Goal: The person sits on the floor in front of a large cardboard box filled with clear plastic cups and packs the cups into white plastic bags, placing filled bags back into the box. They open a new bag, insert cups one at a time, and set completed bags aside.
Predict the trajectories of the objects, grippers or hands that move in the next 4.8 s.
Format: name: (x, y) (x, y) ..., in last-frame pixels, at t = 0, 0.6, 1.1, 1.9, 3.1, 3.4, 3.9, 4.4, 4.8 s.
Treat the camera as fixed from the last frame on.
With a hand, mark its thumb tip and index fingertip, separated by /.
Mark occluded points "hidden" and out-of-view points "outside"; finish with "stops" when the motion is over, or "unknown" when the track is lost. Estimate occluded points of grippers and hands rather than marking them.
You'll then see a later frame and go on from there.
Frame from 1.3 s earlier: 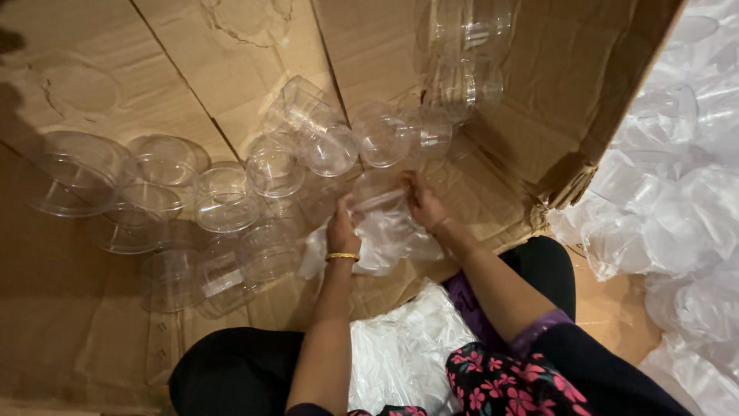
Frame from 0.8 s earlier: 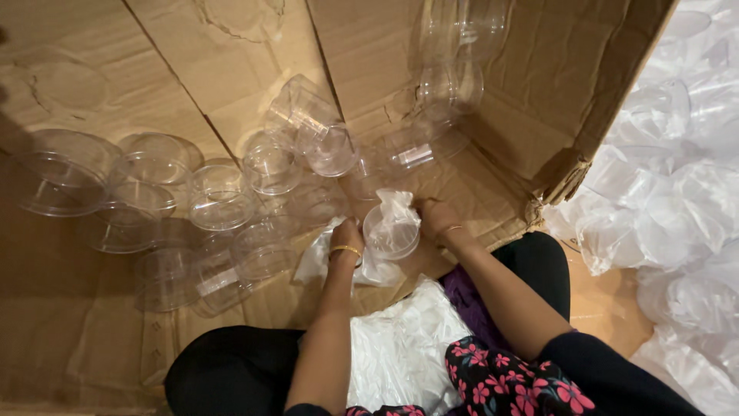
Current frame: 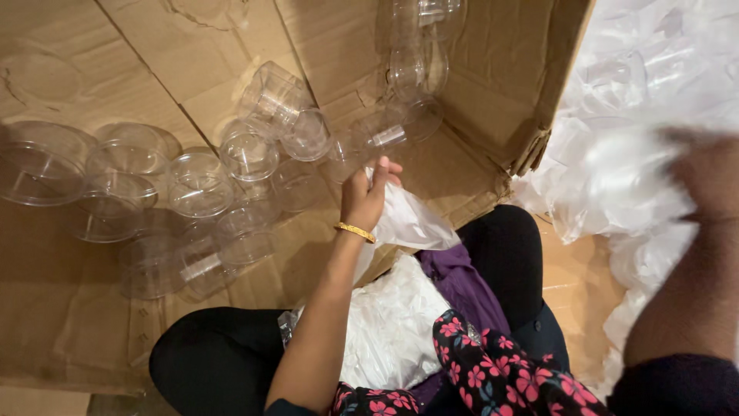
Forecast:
white plastic bag: (410, 220) (411, 228) (399, 234) (338, 233) (383, 228) (385, 220) (419, 314) hidden hidden
clear plastic cup: (299, 185) (299, 185) (299, 185) (299, 185) (377, 234) (382, 235) (422, 342) hidden hidden
white plastic bag: hidden hidden hidden hidden hidden hidden hidden (401, 242) (393, 259)
left hand: (388, 159)/(397, 169) (405, 180)/(411, 177) (383, 187)/(389, 192) (306, 208)/(298, 216) (351, 230)/(350, 230) (350, 211)/(351, 214) (392, 199)/(387, 198) (366, 171)/(382, 188) (379, 174)/(385, 187)
right hand: (640, 164)/(623, 149) (423, 200)/(426, 194) (416, 193)/(413, 193) (383, 186)/(376, 188) (407, 218)/(405, 210) (409, 204)/(409, 192) (416, 252)/(397, 280) (724, 107)/(717, 106) (390, 243)/(398, 208)

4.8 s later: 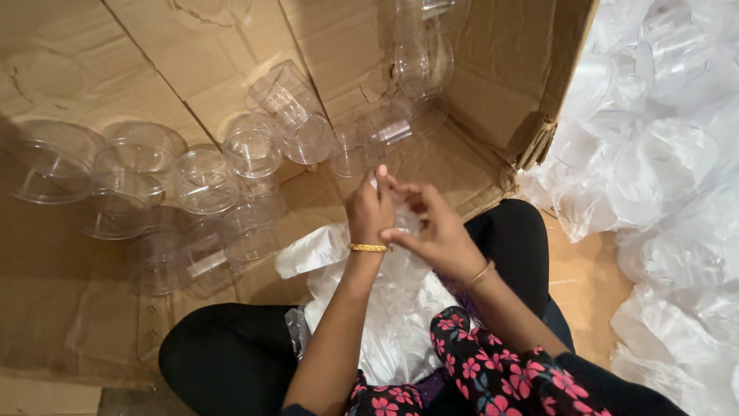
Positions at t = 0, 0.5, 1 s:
left hand: (383, 169)/(390, 182) (389, 190)/(392, 188) (359, 190)/(371, 200)
right hand: (395, 238)/(403, 202) (409, 211)/(410, 207) (415, 196)/(405, 213)

